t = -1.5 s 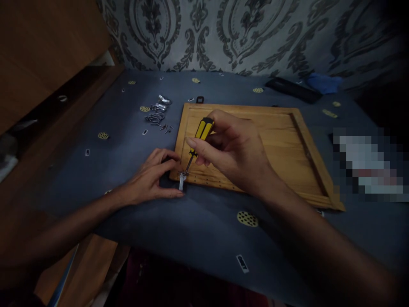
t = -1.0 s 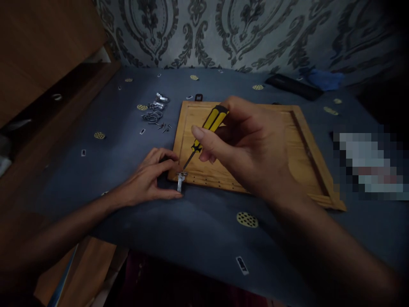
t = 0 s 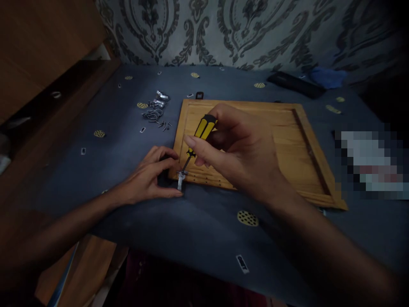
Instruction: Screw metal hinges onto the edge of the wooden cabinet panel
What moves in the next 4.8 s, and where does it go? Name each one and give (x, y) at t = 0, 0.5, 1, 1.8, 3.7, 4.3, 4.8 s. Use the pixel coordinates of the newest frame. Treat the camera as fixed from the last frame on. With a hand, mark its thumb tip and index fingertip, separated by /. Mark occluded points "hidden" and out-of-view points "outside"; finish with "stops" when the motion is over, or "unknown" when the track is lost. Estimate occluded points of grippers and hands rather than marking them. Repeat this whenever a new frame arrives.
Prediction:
yellow and black screwdriver: (199, 139) (195, 148) (197, 146) (208, 131) (196, 144) stops
right hand: (176, 136)/(207, 143) (171, 154)/(198, 162) (170, 150)/(197, 148) (173, 131)/(219, 143) (178, 154)/(200, 149) (169, 146)/(200, 159) (170, 143)/(203, 153)

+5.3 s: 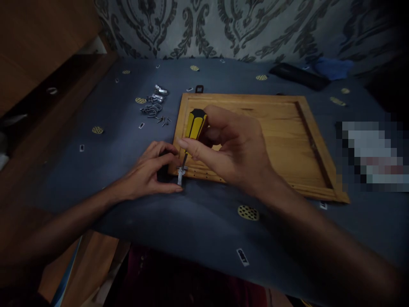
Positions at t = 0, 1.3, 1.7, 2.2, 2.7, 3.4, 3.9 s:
right hand: (166, 140)/(196, 147) (169, 135)/(208, 140) (171, 147)/(202, 145) (166, 135)/(206, 145) (167, 139)/(204, 140) (164, 148)/(188, 137) (164, 148)/(202, 151)

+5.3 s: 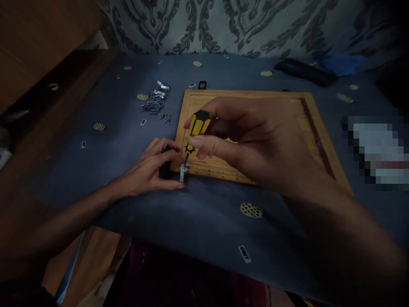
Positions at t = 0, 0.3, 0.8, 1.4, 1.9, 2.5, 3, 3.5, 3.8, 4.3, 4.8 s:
yellow and black screwdriver: (196, 135) (194, 135) (198, 132) (196, 135) (218, 115) (200, 133) (195, 138) (194, 139) (194, 140) (195, 138) (197, 136)
right hand: (173, 143)/(207, 143) (171, 134)/(209, 143) (169, 137)/(210, 138) (169, 141)/(185, 135) (179, 114)/(226, 124) (169, 138)/(206, 136) (169, 144)/(205, 151) (173, 138)/(205, 151) (167, 138)/(203, 152) (163, 141)/(209, 150) (161, 136)/(210, 146)

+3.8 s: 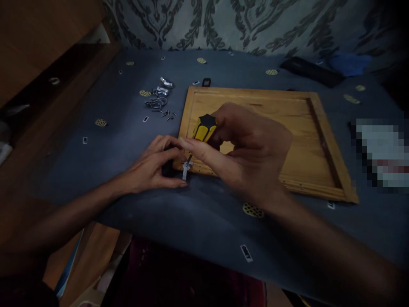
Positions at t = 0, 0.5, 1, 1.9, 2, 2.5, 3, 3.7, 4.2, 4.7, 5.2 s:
yellow and black screwdriver: (200, 137) (202, 135) (204, 132) (203, 135) (204, 135) (206, 135) (207, 132) (202, 138) (206, 134) (210, 129) (206, 131)
right hand: (172, 135)/(209, 149) (170, 137)/(216, 148) (169, 132)/(217, 143) (179, 146)/(197, 143) (175, 140)/(206, 142) (174, 136)/(205, 141) (178, 130)/(213, 140) (179, 147)/(210, 155) (180, 129)/(217, 147) (178, 127)/(223, 144) (181, 125)/(219, 142)

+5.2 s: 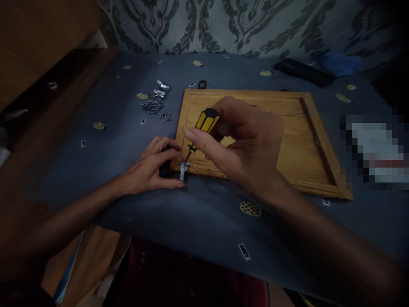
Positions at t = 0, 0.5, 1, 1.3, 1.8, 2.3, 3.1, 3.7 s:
yellow and black screwdriver: (200, 132) (194, 137) (220, 115) (206, 130) (200, 134) (196, 138) (195, 136) (193, 141)
right hand: (175, 127)/(213, 142) (175, 153)/(188, 144) (191, 108)/(241, 125) (175, 128)/(218, 132) (172, 133)/(210, 137) (166, 146)/(207, 146) (171, 139)/(206, 146) (164, 142)/(212, 154)

